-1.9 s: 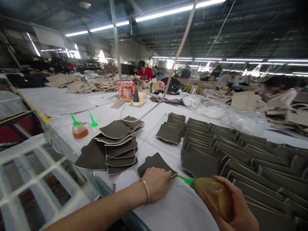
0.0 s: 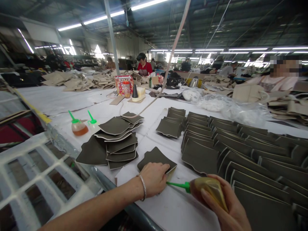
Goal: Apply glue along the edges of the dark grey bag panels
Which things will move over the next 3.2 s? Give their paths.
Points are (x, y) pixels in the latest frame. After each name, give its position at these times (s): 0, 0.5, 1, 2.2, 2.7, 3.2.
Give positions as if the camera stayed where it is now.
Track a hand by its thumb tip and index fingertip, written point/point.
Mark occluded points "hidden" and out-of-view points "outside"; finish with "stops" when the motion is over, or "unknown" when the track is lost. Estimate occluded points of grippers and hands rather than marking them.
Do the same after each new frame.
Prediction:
amber glue squeeze bottle with green nozzle: (208, 192) (202, 199) (208, 191) (209, 187) (212, 178) (209, 181)
left hand: (164, 175)/(170, 171) (165, 175)/(170, 171) (166, 175)/(170, 169) (166, 175)/(175, 167) (166, 173)/(173, 167) (165, 173)/(173, 167)
right hand: (205, 190)/(208, 177) (202, 194)/(204, 180) (203, 192)/(208, 178) (206, 181)/(210, 170) (207, 177)/(213, 167) (205, 179)/(210, 169)

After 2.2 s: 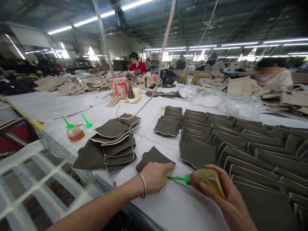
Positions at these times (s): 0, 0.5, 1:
amber glue squeeze bottle with green nozzle: (207, 182) (209, 173) (207, 176)

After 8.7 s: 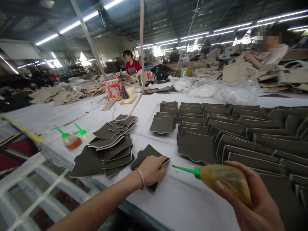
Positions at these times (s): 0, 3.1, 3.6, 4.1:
amber glue squeeze bottle with green nozzle: (224, 182) hidden hidden (202, 174)

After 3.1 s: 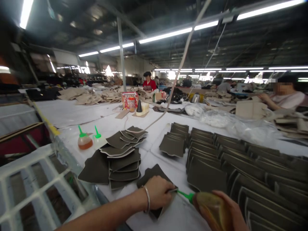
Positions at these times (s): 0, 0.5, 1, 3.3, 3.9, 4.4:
amber glue squeeze bottle with green nozzle: hidden hidden (215, 217) outside outside (212, 228)
left hand: (168, 197)/(176, 195) (167, 196)/(177, 190) (167, 196)/(177, 191) (165, 193)/(175, 188) stops

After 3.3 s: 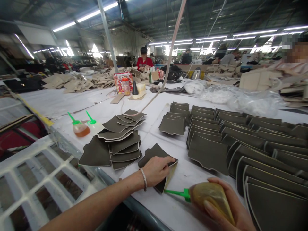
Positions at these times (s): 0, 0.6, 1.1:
amber glue squeeze bottle with green nozzle: (210, 201) (209, 200) (213, 191)
right hand: (209, 198)/(210, 180) (207, 196)/(209, 179) (209, 189)/(211, 175)

